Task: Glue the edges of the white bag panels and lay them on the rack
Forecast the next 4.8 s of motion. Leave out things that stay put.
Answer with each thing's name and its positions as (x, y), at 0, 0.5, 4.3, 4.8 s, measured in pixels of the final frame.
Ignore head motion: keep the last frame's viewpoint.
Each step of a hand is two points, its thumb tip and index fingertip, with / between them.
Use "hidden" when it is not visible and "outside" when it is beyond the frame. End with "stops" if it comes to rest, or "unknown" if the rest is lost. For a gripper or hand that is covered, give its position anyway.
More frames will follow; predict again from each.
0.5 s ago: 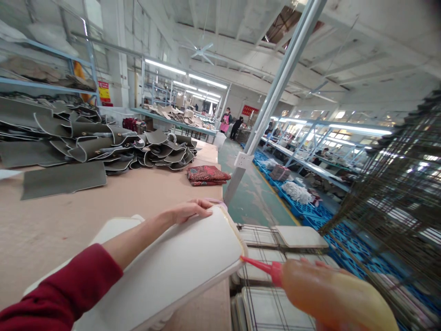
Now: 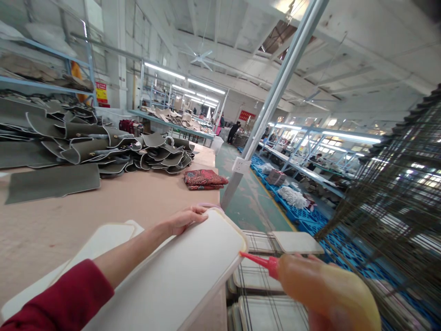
amber glue bottle with red nozzle: hidden (306, 279) (280, 308) (258, 282)
white rounded bag panel: (176, 276) (177, 276) (203, 234) (208, 232)
left hand: (211, 219)/(214, 217) (207, 216)/(207, 215) (177, 195)/(180, 195) unknown

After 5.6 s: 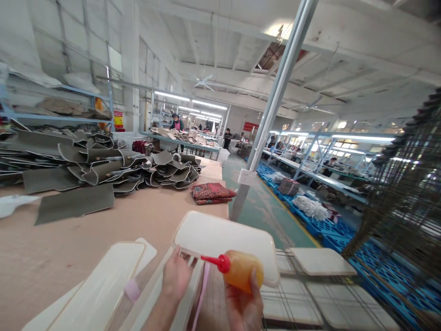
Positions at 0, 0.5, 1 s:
amber glue bottle with red nozzle: (240, 270) (245, 295) (331, 304)
white rounded bag panel: (224, 244) (216, 260) (190, 258)
left hand: (184, 250)/(187, 242) (216, 238)/(218, 226) (204, 231)/(203, 235)
right hand: (256, 270)/(249, 262) (264, 288)/(247, 274) (361, 304)/(338, 281)

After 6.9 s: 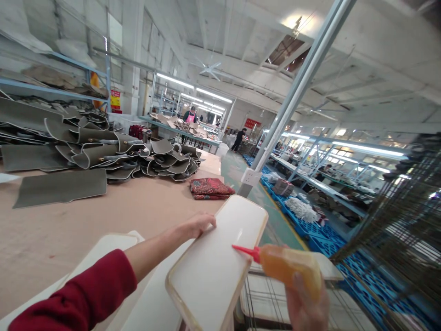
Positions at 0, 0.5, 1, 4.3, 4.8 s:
amber glue bottle with red nozzle: (288, 266) (278, 261) (322, 329) hidden hidden
white rounded bag panel: (218, 264) (218, 254) (239, 279) (262, 260) (262, 260)
white rounded bag panel: (154, 299) (154, 299) (154, 299) (167, 286) (181, 261)
left hand: (219, 227)/(219, 225) (219, 226)/(230, 223) (237, 246)/(248, 241) (185, 243)/(185, 234) (188, 242)/(189, 231)
right hand: (293, 271)/(300, 255) (282, 264)/(293, 254) outside/(350, 311) unknown

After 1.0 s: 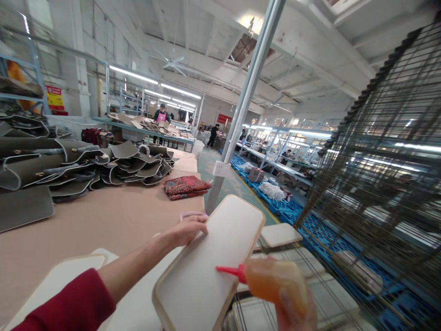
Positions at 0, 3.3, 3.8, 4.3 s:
amber glue bottle with red nozzle: (274, 281) hidden hidden (279, 226)
white rounded bag panel: (209, 265) (240, 243) stops
white rounded bag panel: (136, 303) (146, 301) (161, 278) (154, 295)
left hand: (206, 235)/(216, 228) (162, 248)/(161, 239) (164, 246)/(165, 235) (189, 259)/(179, 261)

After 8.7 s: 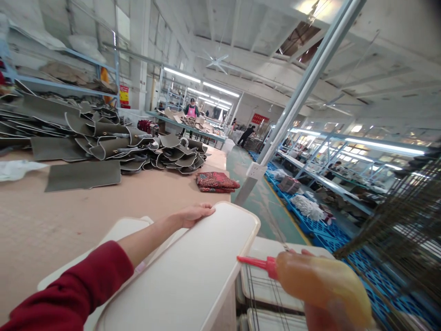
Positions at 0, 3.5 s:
amber glue bottle with red nozzle: (318, 281) (253, 266)
white rounded bag panel: (183, 274) (228, 232)
left hand: (219, 212)/(214, 213) (195, 229)/(202, 218)
right hand: (334, 297)/(322, 261) (272, 270)/(263, 257)

